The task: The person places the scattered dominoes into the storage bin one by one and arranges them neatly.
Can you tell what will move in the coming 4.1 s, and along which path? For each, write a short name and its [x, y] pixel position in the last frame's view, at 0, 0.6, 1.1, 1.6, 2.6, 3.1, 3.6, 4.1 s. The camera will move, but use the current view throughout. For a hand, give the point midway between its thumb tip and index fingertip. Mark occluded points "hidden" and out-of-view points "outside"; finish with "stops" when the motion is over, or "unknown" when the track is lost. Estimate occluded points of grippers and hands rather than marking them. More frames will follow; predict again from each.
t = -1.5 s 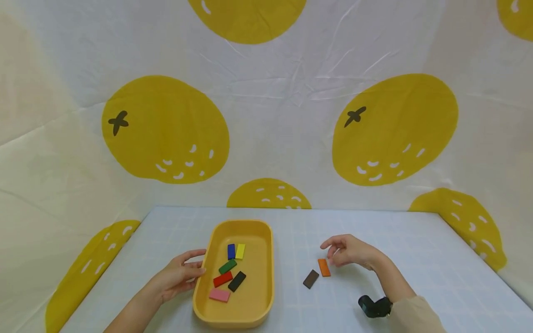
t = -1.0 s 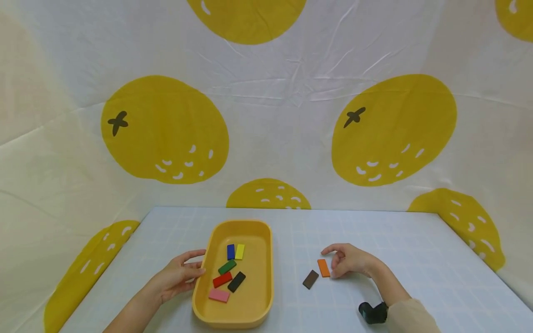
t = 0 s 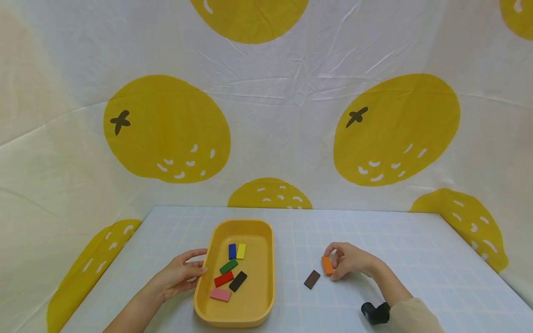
orange domino: [327, 265] [328, 257] [324, 252] [314, 241] [267, 222] [253, 225] [248, 230] [248, 234]
right hand: [329, 270] [329, 261] [325, 256] [315, 244] [268, 226] [253, 229] [247, 233] [249, 239]

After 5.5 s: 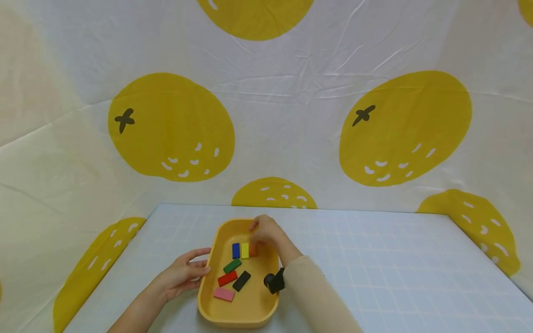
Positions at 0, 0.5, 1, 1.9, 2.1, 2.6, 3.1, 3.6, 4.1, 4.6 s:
brown domino: [317, 282] [317, 282] [317, 282] [317, 282] [317, 282] [318, 281] [319, 266] [306, 246] [283, 230] [262, 225]
right hand: [250, 241] [262, 224] [292, 238] [321, 272] [322, 280] [318, 287] [319, 272] [306, 249] [282, 234] [260, 229]

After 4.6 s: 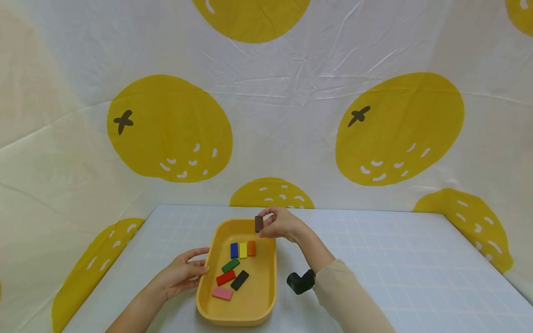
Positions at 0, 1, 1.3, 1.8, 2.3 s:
brown domino: [259, 224] [248, 237] [247, 239] [245, 250] [247, 261]
right hand: [257, 228] [246, 242] [245, 243] [243, 255] [247, 266]

